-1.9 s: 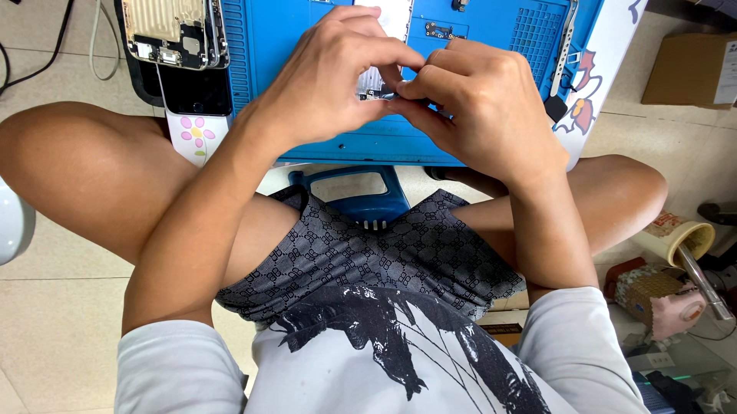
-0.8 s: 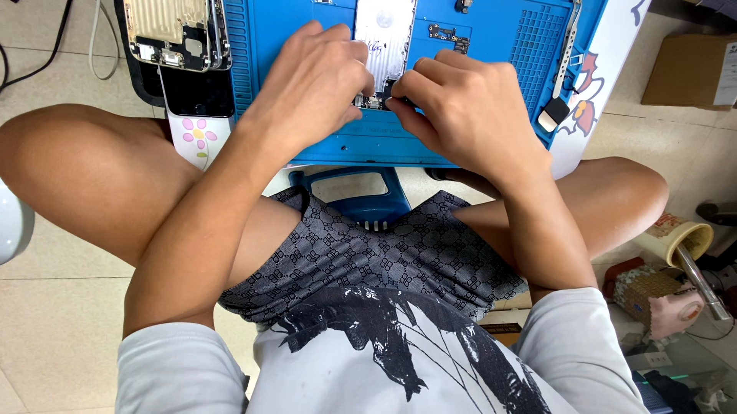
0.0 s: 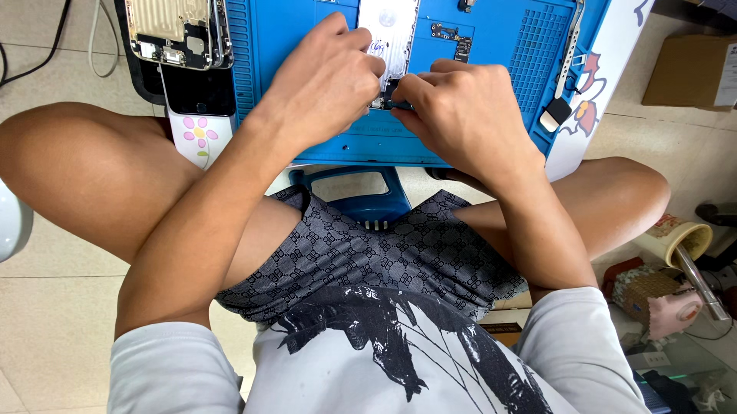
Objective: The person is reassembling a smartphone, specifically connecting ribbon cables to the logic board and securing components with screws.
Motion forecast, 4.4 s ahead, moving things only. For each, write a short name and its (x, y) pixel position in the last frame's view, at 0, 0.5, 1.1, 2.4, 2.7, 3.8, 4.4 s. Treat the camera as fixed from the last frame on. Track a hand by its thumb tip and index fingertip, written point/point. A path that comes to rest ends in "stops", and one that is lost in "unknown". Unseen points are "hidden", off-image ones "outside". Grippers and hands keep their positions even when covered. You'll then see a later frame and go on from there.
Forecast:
blue precision screwdriver: (400, 105) (411, 101) (400, 100) (393, 107) (393, 106) (435, 148) (428, 151)
left hand: (366, 89)/(353, 98) (368, 106)/(353, 95) (367, 105)/(355, 91) (366, 103)/(353, 93) (366, 101)/(355, 93) (374, 96)/(368, 91) (368, 98)/(364, 97)
right hand: (394, 109)/(412, 102) (385, 105)/(439, 109) (382, 103)/(423, 102) (399, 105)/(418, 116) (402, 107)/(422, 106) (423, 150)/(424, 143) (421, 153)/(418, 147)

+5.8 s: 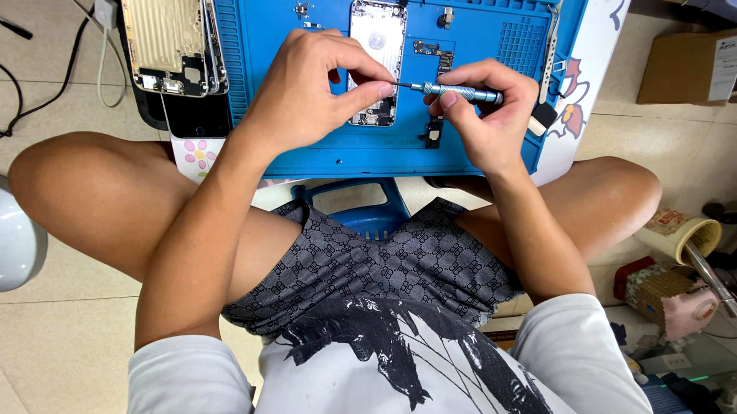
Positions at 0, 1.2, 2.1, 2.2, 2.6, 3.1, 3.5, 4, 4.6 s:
blue precision screwdriver: (451, 91) (457, 110) (462, 108) (461, 107) (461, 105) (498, 81) (467, 83) (458, 98) (409, 115)
left hand: (396, 89)/(392, 88) (395, 75)/(420, 66) (407, 83)/(424, 73) (408, 85)/(423, 74) (412, 85)/(427, 77) (379, 97)/(376, 74) (362, 131)/(371, 106) (365, 129)/(361, 111) (367, 125)/(363, 114)
right hand: (441, 87)/(441, 84) (454, 112)/(458, 98) (458, 106)/(460, 95) (458, 107)/(458, 96) (461, 105)/(467, 98) (496, 86)/(501, 77) (456, 84)/(459, 74) (448, 95)/(446, 92) (392, 116)/(398, 109)

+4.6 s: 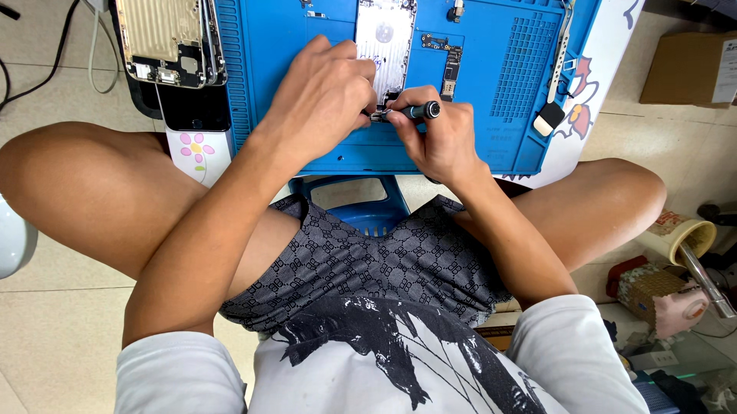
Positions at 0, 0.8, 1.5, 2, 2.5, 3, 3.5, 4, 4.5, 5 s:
blue precision screwdriver: (412, 112) (402, 115) (394, 117) (373, 120) hidden hidden hidden hidden hidden hidden
left hand: (368, 120)/(364, 108) (367, 113)/(363, 106) (372, 113)/(359, 107) (365, 118)/(352, 104) (365, 119)/(355, 91) (371, 117)/(353, 101) (364, 101)/(353, 99) (365, 103)/(353, 99) (364, 113)/(351, 94) (364, 121)/(353, 109)
right hand: (395, 112)/(401, 105) (387, 112)/(393, 107) (373, 113)/(382, 109) (373, 112)/(395, 114) (395, 101)/(385, 97) (404, 97)/(401, 125) (411, 105)/(395, 121) (401, 102)/(390, 116) (377, 101)/(401, 128) (406, 108)/(399, 130)

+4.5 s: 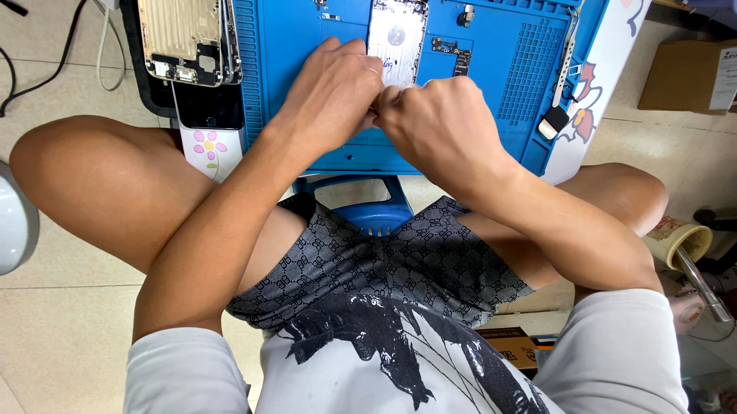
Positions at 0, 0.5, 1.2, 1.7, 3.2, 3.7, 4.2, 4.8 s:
left hand: (376, 113)/(363, 94) (375, 121)/(365, 108) (367, 92)/(361, 114) (369, 95)/(361, 115) (374, 113)/(366, 101) (371, 108)/(364, 96) (367, 109)/(362, 95) (370, 116)/(377, 104)
right hand: (391, 101)/(415, 128) (420, 108)/(413, 129) (408, 114)/(399, 127) (403, 112)/(395, 118) (412, 112)/(401, 116) (414, 103)/(411, 130) (414, 104)/(411, 121) (422, 108)/(433, 140)

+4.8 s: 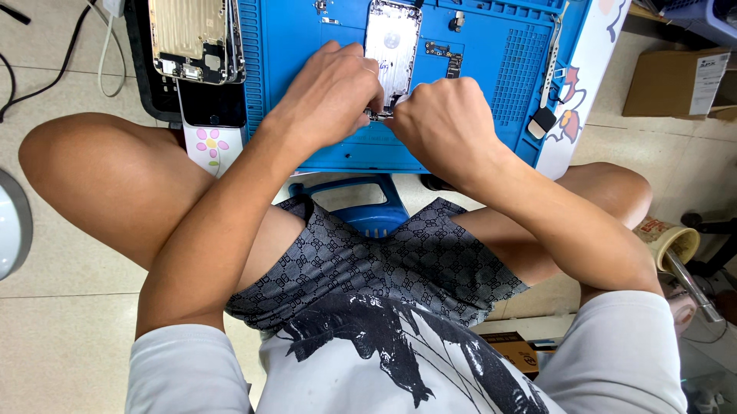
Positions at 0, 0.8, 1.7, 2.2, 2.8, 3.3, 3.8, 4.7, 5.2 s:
silver phone back housing: (389, 62) (391, 65) (393, 67) (393, 65) (391, 65) (392, 65) (391, 64) (440, 47) (460, 70)
blue precision screwdriver: hidden (429, 116) (397, 147) (400, 142) (404, 133) (401, 135) (424, 116) (471, 113) (472, 137)
left hand: (366, 118)/(373, 107) (365, 114)/(377, 111) (364, 99)/(362, 114) (366, 119)/(371, 109) (365, 125)/(371, 109) (368, 128)/(374, 110) (367, 114)/(365, 112) (415, 95)/(400, 27) (428, 118)/(440, 101)
right hand: (416, 110)/(427, 139) (417, 128)/(418, 113) (402, 143)/(383, 116) (405, 139)/(385, 120) (403, 137)/(388, 108) (400, 139)/(393, 110) (417, 117)/(423, 117) (445, 105)/(448, 128) (448, 116)/(441, 122)

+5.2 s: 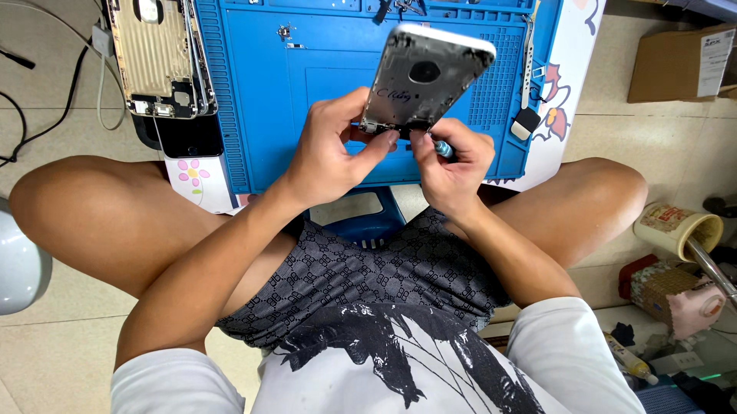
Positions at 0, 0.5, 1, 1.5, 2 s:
silver phone back housing: (421, 83) (445, 108) (441, 87) (464, 112) (469, 159)
blue precision screwdriver: (442, 147) (451, 165) (449, 156) (436, 151) (437, 168)
left hand: (394, 133)/(403, 116) (399, 146)/(409, 125) (390, 143)/(406, 107) (389, 131)/(378, 84) (403, 151)/(405, 134)
right hand: (416, 128)/(410, 134) (423, 142)/(420, 151) (418, 140)/(420, 155) (397, 143)/(404, 142) (394, 151)/(402, 141)

